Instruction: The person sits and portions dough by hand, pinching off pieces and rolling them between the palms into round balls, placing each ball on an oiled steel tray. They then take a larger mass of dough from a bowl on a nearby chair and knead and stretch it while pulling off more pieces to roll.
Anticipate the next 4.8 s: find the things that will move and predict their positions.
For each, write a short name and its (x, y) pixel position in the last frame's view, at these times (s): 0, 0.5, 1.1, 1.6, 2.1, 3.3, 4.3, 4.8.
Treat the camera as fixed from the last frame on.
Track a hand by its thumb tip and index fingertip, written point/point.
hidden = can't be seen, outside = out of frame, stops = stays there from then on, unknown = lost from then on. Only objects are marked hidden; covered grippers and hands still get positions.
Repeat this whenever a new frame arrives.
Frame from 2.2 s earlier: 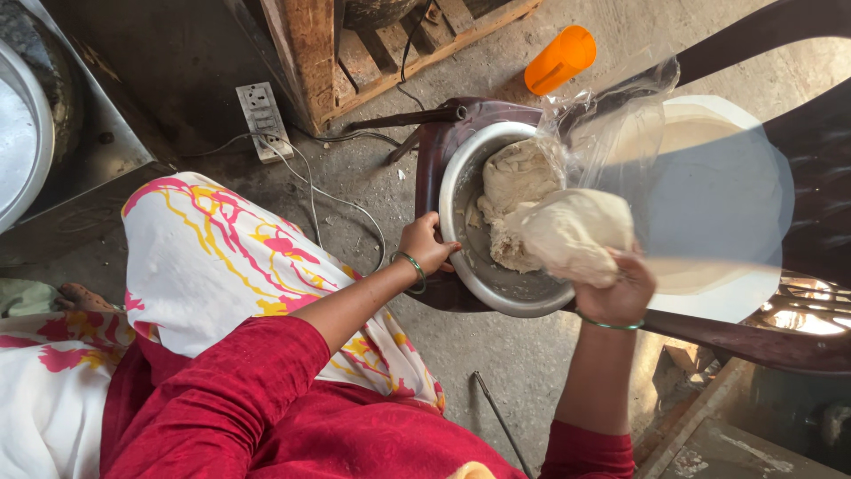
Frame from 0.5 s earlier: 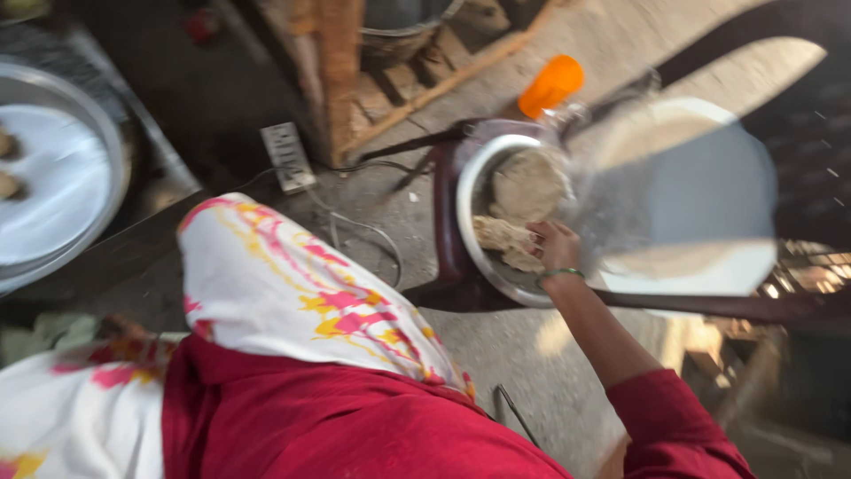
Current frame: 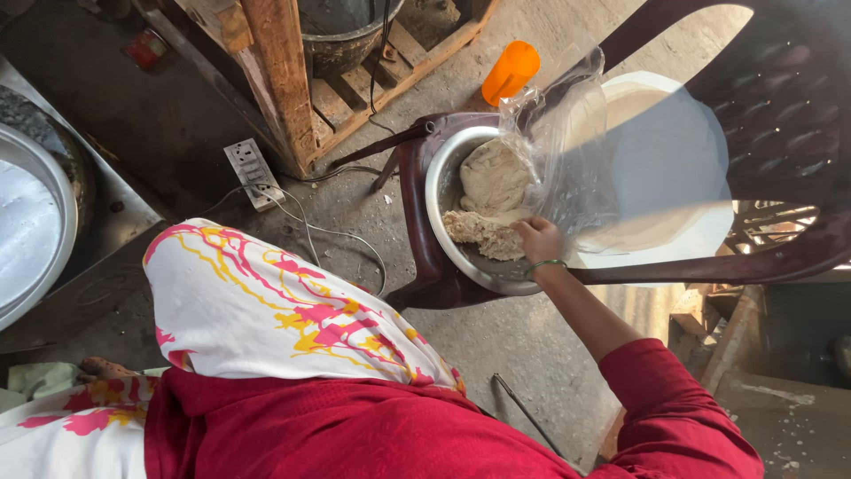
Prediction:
large ragged dough mass: (485, 234) (492, 230) (509, 237) (504, 241) (501, 236) (504, 231) (512, 233) (507, 238)
clear plastic sheet: (558, 153) (558, 153) (558, 153) (558, 153) (558, 153) (558, 153) (576, 147) (574, 151)
right hand: (516, 226)/(515, 227) (461, 240)/(443, 199) (523, 270)/(521, 245) (505, 210)/(512, 200) (470, 196)/(533, 155) (496, 234)/(532, 203) (564, 197)/(570, 184) (512, 209)/(524, 207)

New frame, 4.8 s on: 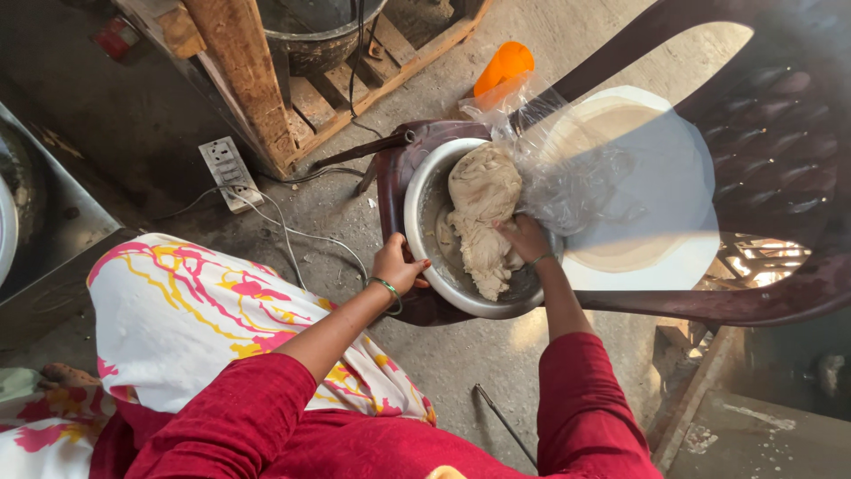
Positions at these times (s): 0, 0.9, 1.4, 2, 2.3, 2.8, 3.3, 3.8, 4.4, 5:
large ragged dough mass: (487, 255) (478, 254) (485, 261) (480, 260) (480, 260) (473, 268) (470, 259) (456, 264) stops
clear plastic sheet: (558, 166) (558, 166) (558, 166) (558, 166) (558, 166) (558, 166) (558, 166) (558, 166) (545, 176) (521, 188)
left hand: (429, 261)/(415, 250) (426, 272)/(421, 256) (431, 271)/(427, 261) (431, 272)/(428, 264) stops
right hand: (494, 225)/(508, 221) (449, 263)/(479, 245) (476, 241)/(501, 230) (473, 235)/(490, 225) (474, 232)/(483, 230) (422, 261)/(434, 259) (493, 235)/(501, 260) (440, 247)/(451, 253) (503, 242)/(510, 210) (465, 226)/(450, 213)

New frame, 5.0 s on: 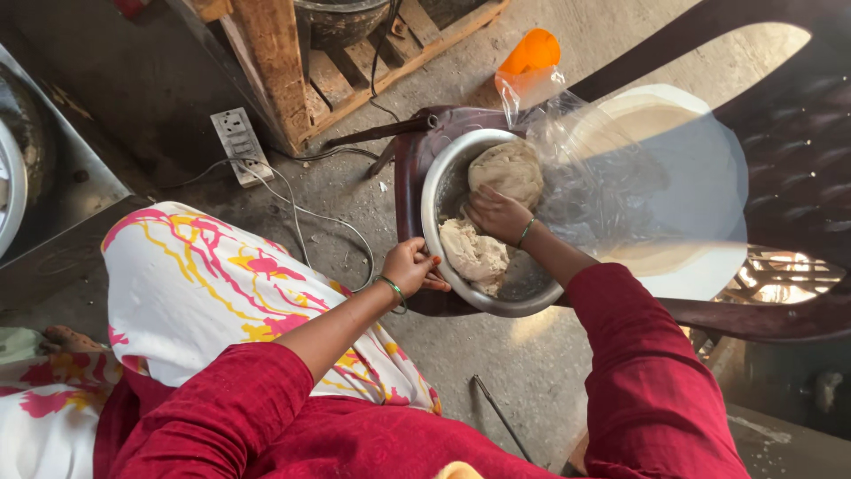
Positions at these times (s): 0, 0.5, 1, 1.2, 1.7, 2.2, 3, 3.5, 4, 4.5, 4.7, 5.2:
large ragged dough mass: (473, 254) (471, 246) (473, 249) (466, 249) (473, 250) (479, 268) (496, 270) (489, 260) (515, 264) (494, 280) (564, 228) (421, 229)
steel dough bowl: (499, 222) (498, 222) (499, 222) (499, 221) (500, 222) (507, 231) (507, 237) (506, 235) (506, 238) (504, 242) (508, 240) (505, 233)
left hand: (439, 256)/(438, 258) (438, 256)/(436, 257) (438, 256)/(435, 259) (439, 256)/(435, 260) (439, 253)/(432, 256) (444, 258)/(442, 257) (441, 256)/(435, 256) (442, 256)/(438, 254) (439, 254)/(432, 254) (435, 253)/(430, 250) (441, 256)/(433, 254) (362, 208)/(414, 224)
right hand: (481, 218)/(467, 203) (491, 210)/(478, 197) (484, 266)/(478, 214) (464, 298)/(479, 241) (455, 210)/(458, 196) (467, 261)/(470, 241) (489, 284)/(509, 255) (479, 274)/(518, 233) (532, 266)/(536, 249) (493, 297)/(507, 260) (599, 247)/(627, 206) (412, 254)/(433, 186)

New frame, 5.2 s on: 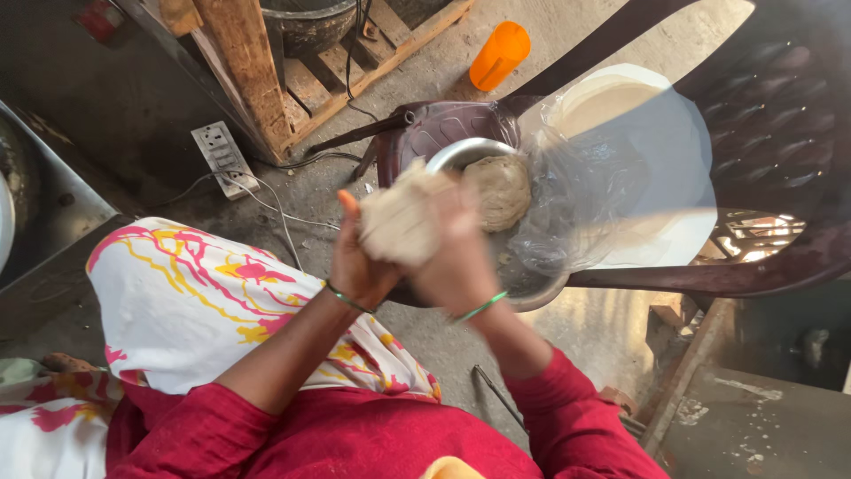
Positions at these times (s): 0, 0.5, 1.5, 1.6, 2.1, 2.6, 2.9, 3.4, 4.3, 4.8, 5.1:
large ragged dough mass: (403, 220) (328, 243) (27, 281) (18, 286) outside outside outside outside outside outside outside
clear plastic sheet: (569, 193) (554, 193) (497, 201) (496, 209) (502, 198) (455, 190) hidden hidden hidden hidden hidden
left hand: (346, 205)/(396, 216) (254, 227)/(326, 210) outside outside outside outside outside outside outside outside outside
right hand: (395, 243)/(408, 175) (560, 130)/(582, 106) (486, 176)/(497, 135) (471, 209)/(477, 152) (462, 181)/(473, 150) (395, 129)/(403, 103) outside outside outside outside outside

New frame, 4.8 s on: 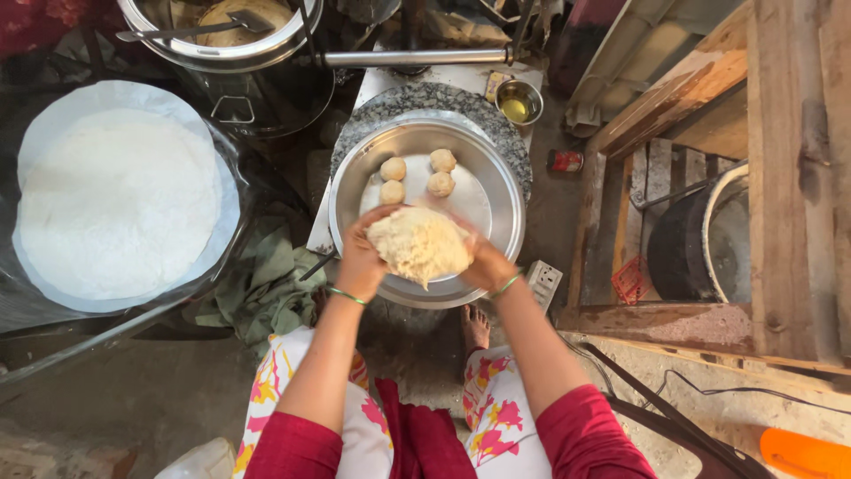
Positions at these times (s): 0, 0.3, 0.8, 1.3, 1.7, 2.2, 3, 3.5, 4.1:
large ragged dough mass: (419, 243) (401, 228) (440, 237) (422, 242) (428, 242) (445, 229) (423, 230) (426, 217) (415, 218)
left hand: (404, 236)/(402, 210) (393, 221)/(338, 183) (441, 256)/(411, 192) (409, 222)/(411, 197) (405, 213)/(409, 192) (400, 251)/(419, 205) (401, 248)/(399, 196) (405, 230)/(398, 193) (380, 231)/(391, 205)
right hand: (474, 231)/(441, 198) (409, 268)/(420, 214) (471, 235)/(463, 198) (473, 287)/(485, 221) (431, 272)/(451, 204) (462, 222)/(462, 202) (524, 102)/(529, 103) (511, 74)/(521, 87) (522, 192)/(517, 215)

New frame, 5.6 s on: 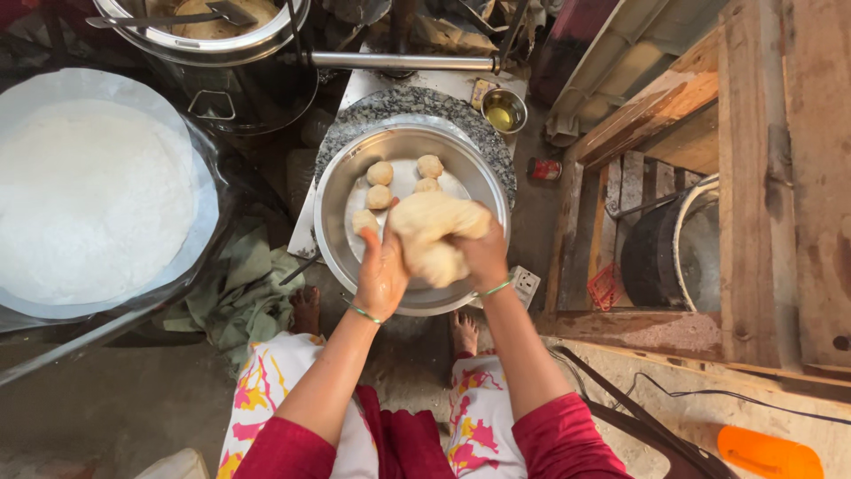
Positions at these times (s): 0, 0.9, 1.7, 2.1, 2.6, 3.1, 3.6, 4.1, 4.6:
large ragged dough mass: (436, 234) (415, 242) (434, 224) (400, 246) (401, 245) (432, 213) (398, 242) (416, 229) (459, 238)
left hand: (362, 231)/(404, 200) (426, 238)/(395, 217) (437, 241)/(390, 199) (323, 224)/(377, 201) (351, 217)/(351, 196) (359, 212)/(377, 195) (385, 221)/(386, 203) (420, 228)/(403, 200) (378, 218)/(415, 192)
right hand: (442, 232)/(450, 204) (448, 235)/(440, 204) (432, 223)/(455, 197) (496, 209)/(496, 202) (411, 257)/(421, 220) (448, 227)/(454, 198) (503, 217)/(472, 210) (405, 264)/(442, 219) (484, 208)/(471, 198)

